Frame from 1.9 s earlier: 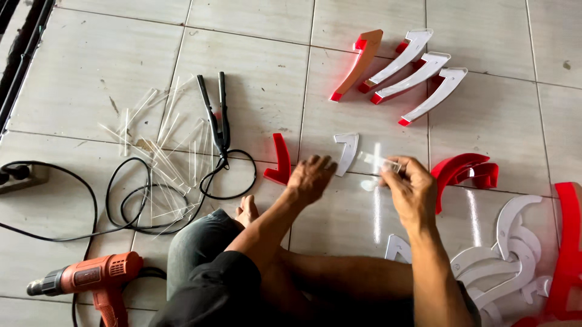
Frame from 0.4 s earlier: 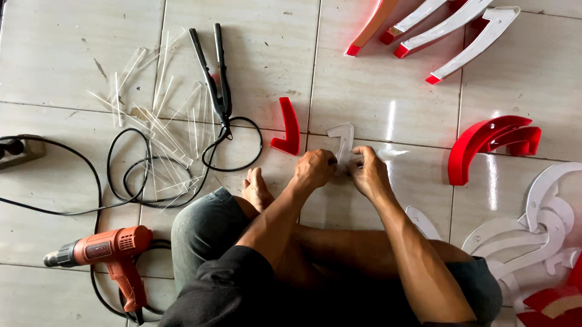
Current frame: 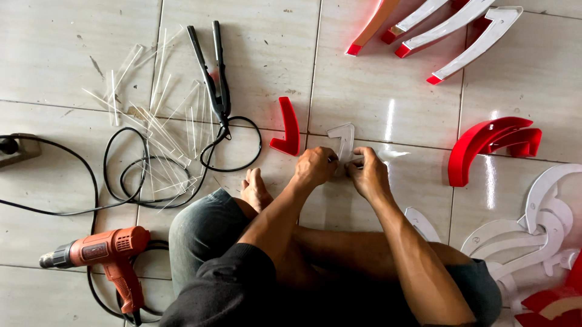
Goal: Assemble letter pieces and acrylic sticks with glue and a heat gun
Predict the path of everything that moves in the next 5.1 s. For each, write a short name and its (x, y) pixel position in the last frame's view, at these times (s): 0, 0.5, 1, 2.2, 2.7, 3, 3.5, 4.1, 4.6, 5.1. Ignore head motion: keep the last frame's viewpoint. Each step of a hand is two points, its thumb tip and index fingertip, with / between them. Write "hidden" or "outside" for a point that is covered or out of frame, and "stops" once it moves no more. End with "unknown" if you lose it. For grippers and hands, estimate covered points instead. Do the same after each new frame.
right hand: (348, 166)/(354, 153) (348, 166)/(353, 153) (348, 166)/(353, 153) (346, 163)/(341, 154) stops

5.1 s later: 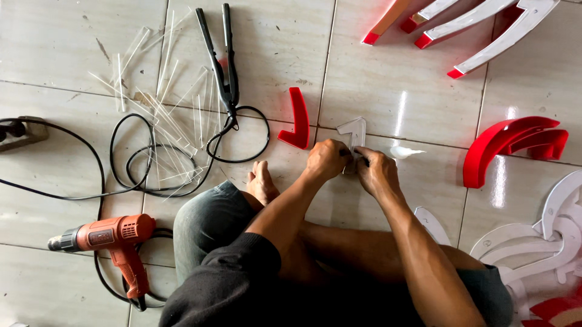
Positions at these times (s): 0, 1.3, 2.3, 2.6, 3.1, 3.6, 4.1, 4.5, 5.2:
right hand: (361, 160)/(353, 151) (365, 176)/(360, 150) (365, 178)/(360, 166) (366, 178)/(359, 166) (364, 169)/(359, 169) (367, 170)/(365, 177) (375, 177)/(374, 176) (367, 170)/(365, 173) (358, 168)/(358, 172)

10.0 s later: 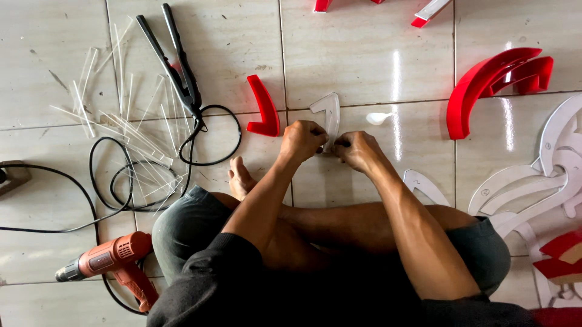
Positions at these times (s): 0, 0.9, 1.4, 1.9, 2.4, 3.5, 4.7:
right hand: (329, 149)/(333, 146) (332, 146)/(333, 149) (333, 146)/(334, 149) (333, 146)/(334, 149) (333, 147)/(334, 149) (347, 150)/(346, 146) (367, 129)/(375, 131)

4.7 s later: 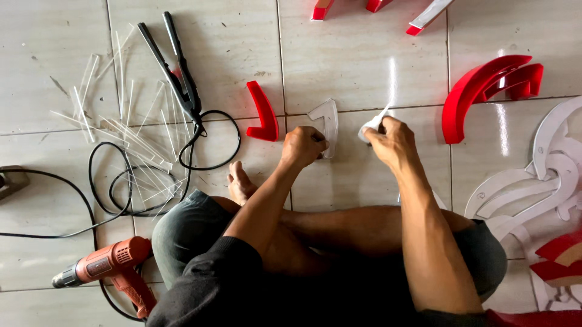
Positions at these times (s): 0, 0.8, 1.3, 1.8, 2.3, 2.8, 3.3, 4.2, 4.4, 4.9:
small white glue bottle: (372, 126) (341, 171) (344, 168) (343, 169) (360, 161) (358, 154) (371, 124) stops
right hand: (363, 133)/(371, 136) (343, 175)/(346, 176) (344, 173)/(348, 176) (344, 174)/(349, 182) (355, 167)/(364, 178) (355, 158)/(364, 168) (366, 131)/(374, 121) (331, 137)/(329, 126) (332, 139)/(331, 128) (335, 147)/(334, 140)

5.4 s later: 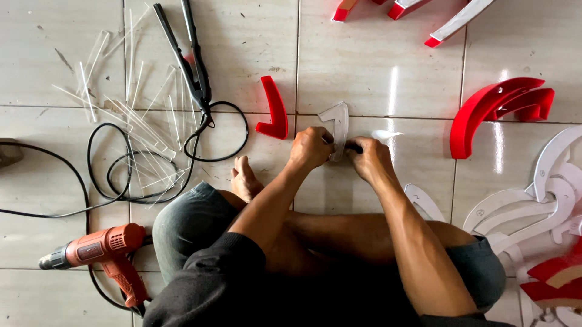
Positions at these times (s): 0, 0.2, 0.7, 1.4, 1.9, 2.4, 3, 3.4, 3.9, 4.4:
small white 7-shaped letter piece: (340, 125) (340, 126) (340, 125) (338, 130) (335, 146) (332, 146) (333, 145) (333, 147) (336, 152) (336, 152)
clear acrylic strip: (336, 149) (335, 149) (335, 148) (329, 146) (327, 142) stops
left hand: (333, 147)/(331, 143) (333, 147)/(331, 142) (332, 147)/(330, 143) (311, 134)/(317, 128) (314, 144)/(321, 136) (312, 138)/(317, 137) (326, 141)/(326, 138) stops
right hand: (346, 152)/(342, 145) (342, 152)/(341, 145) (339, 153)/(342, 146) (354, 144)/(347, 122) (348, 146)/(344, 129) (336, 160)/(341, 149) (332, 158)/(342, 147) (335, 160)/(340, 146) (374, 161)/(380, 161) (365, 141)/(371, 144)

